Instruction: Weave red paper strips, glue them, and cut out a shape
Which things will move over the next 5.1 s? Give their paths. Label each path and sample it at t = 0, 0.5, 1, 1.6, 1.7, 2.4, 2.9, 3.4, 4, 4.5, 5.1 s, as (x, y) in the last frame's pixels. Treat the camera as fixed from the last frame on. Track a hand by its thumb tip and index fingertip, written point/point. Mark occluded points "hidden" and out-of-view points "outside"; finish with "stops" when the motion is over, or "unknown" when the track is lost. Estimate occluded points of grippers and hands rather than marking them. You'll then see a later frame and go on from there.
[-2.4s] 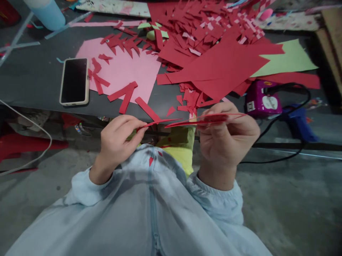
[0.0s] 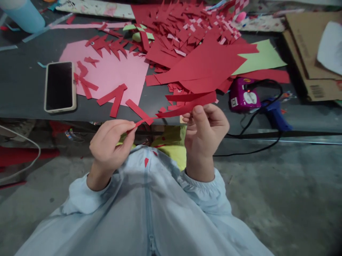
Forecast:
red paper strip weave base: (140, 124) (143, 123) (143, 122) (143, 123) (142, 124) (151, 128) (150, 127) (150, 129) (146, 129) (142, 131) (137, 134)
folded red paper strip: (190, 105) (197, 103) (214, 125) (214, 118) (222, 110) (218, 111) (212, 113) (197, 115) (153, 121) (147, 128) (145, 131)
left hand: (133, 129)/(136, 129) (134, 129)/(136, 130) (133, 130)/(139, 130) (133, 131)/(137, 130) (134, 131)/(137, 130) (138, 131)/(134, 128) (138, 133)/(134, 129) (139, 135)/(136, 130) (139, 131)/(139, 126) (142, 126)/(140, 123) (140, 121)/(133, 119)
right hand: (194, 108)/(196, 111) (200, 111)/(198, 112) (214, 131)/(209, 129) (215, 119)/(216, 117) (214, 116)/(220, 113) (212, 114)/(211, 116) (204, 119)/(209, 119) (194, 119)/(194, 122) (154, 127)/(156, 115) (148, 120)/(149, 125) (148, 120)/(151, 126)

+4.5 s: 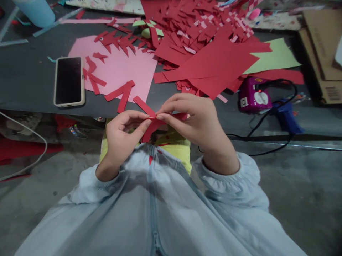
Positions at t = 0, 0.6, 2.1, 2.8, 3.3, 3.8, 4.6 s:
red paper strip weave base: (150, 127) (145, 130) (140, 125) (123, 129) (119, 129) (118, 128) (138, 119)
folded red paper strip: (156, 124) (154, 127) (146, 127) (120, 136) (115, 137) (114, 136) hidden
folded red paper strip: (125, 99) (125, 99) (125, 99) (125, 99) (122, 111) (124, 108) (174, 112)
left hand: (151, 121)/(149, 119) (148, 117)/(142, 114) (143, 120)/(145, 123) (121, 128)/(121, 130) (117, 129)/(117, 131) (115, 127)/(115, 128) (127, 125)/(128, 121)
right hand: (157, 116)/(157, 121) (157, 116)/(159, 122) (150, 113)/(145, 110) (132, 106)/(127, 109) (126, 105)/(118, 107) (125, 101)/(126, 107) (177, 118)/(175, 111)

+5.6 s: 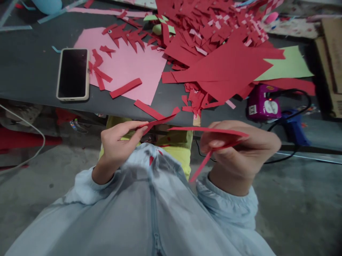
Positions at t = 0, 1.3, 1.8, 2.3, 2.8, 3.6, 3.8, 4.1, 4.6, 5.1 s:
red paper strip weave base: (156, 123) (157, 126) (157, 126) (156, 126) (152, 124) (148, 121) (151, 123) (154, 131) (153, 131) (150, 124)
folded red paper strip: (219, 137) (212, 131) (213, 129) (208, 128) (203, 132) (200, 135) (201, 134) (191, 135) (166, 134) (168, 127)
left hand: (143, 128)/(146, 124) (147, 132)/(151, 129) (147, 132)/(152, 129) (146, 132)/(151, 130) (142, 130)/(146, 126) (136, 128)/(140, 124) (139, 132)/(145, 127) (142, 137)/(150, 132) (148, 133)/(155, 129) (148, 119)/(144, 117)
right hand: (210, 149)/(209, 145) (204, 134)/(206, 134) (204, 131)/(207, 131) (198, 134)/(199, 136) (196, 145)/(198, 149) (199, 152)/(203, 157) (198, 149)/(201, 153) (188, 145)/(191, 149) (164, 131)/(171, 137) (164, 128)/(166, 130)

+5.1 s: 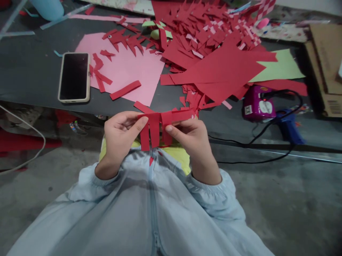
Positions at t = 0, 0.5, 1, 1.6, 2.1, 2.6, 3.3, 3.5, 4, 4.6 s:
red paper strip weave base: (150, 124) (149, 124) (150, 130) (104, 117) (106, 118) (104, 119) (122, 113) (133, 108) (133, 99) (133, 100)
folded red paper strip: (167, 127) (163, 126) (162, 133) (111, 118) (114, 119) (113, 118) (131, 114) (141, 109) (140, 100) (140, 100)
folded red paper strip: (126, 90) (126, 90) (126, 90) (126, 90) (134, 90) (139, 78) (161, 102) (173, 98) (181, 102) (151, 119)
flat red paper strip: (143, 107) (143, 107) (143, 107) (143, 107) (143, 107) (143, 107) (156, 106) (161, 103) (168, 101) (168, 101)
left hand: (147, 119)/(143, 118) (149, 116)/(143, 117) (152, 127)/(151, 124) (90, 111)/(90, 113) (91, 112)/(93, 114) (91, 111)/(92, 112) (114, 104)/(112, 105) (130, 97)/(127, 99) (125, 83)/(119, 84) (139, 126)/(147, 117)
right hand: (163, 128)/(165, 130) (156, 131)/(159, 132) (144, 141)/(155, 147) (137, 108)/(135, 105) (137, 91)/(135, 90) (149, 95)/(151, 96) (171, 114)/(168, 115) (183, 111)/(182, 114) (189, 119)/(190, 123) (160, 127)/(164, 131)

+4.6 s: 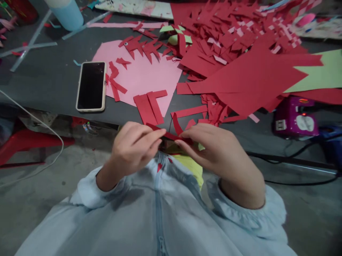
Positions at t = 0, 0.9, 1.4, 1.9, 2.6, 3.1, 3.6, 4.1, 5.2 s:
folded red paper strip: (170, 135) (161, 143) (157, 138) (158, 135) (161, 134) (161, 132) (163, 133) (163, 134) (155, 127)
left hand: (155, 139)/(164, 132) (163, 149)/(164, 129) (155, 140)/(163, 137) (148, 134)/(159, 136) (146, 128)/(147, 123) (145, 123)/(144, 125) (149, 125)/(144, 125) (146, 120)/(143, 124) (144, 115)/(142, 120)
right hand: (177, 142)/(181, 146) (166, 140)/(164, 142) (167, 138)/(168, 142) (168, 133)/(172, 139) (171, 131)/(176, 140) (171, 130)/(178, 139) (172, 131)/(177, 139) (172, 131)/(177, 140) (165, 122)/(172, 131)

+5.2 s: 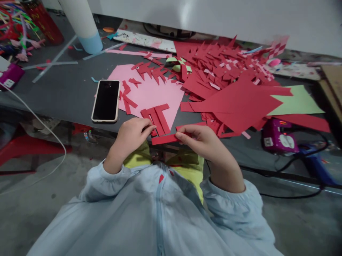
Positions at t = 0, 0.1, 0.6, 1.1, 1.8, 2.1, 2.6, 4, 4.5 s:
folded red paper strip: (168, 139) (165, 137) (159, 131) (157, 131) (157, 128) (156, 125) (155, 125) (159, 125) (159, 126)
left hand: (154, 127)/(151, 131) (154, 127)/(151, 130) (155, 128)/(149, 132) (154, 138)/(149, 132) (156, 139)/(153, 122) (154, 131)/(147, 106) (152, 130)/(149, 112) unknown
right hand: (175, 135)/(180, 143) (171, 132)/(177, 140) (162, 126)/(170, 133) (162, 125)/(168, 132) (163, 123)/(170, 130) (161, 121)/(167, 127) (162, 119)/(168, 125) (167, 121)/(171, 126) (168, 121)/(170, 127)

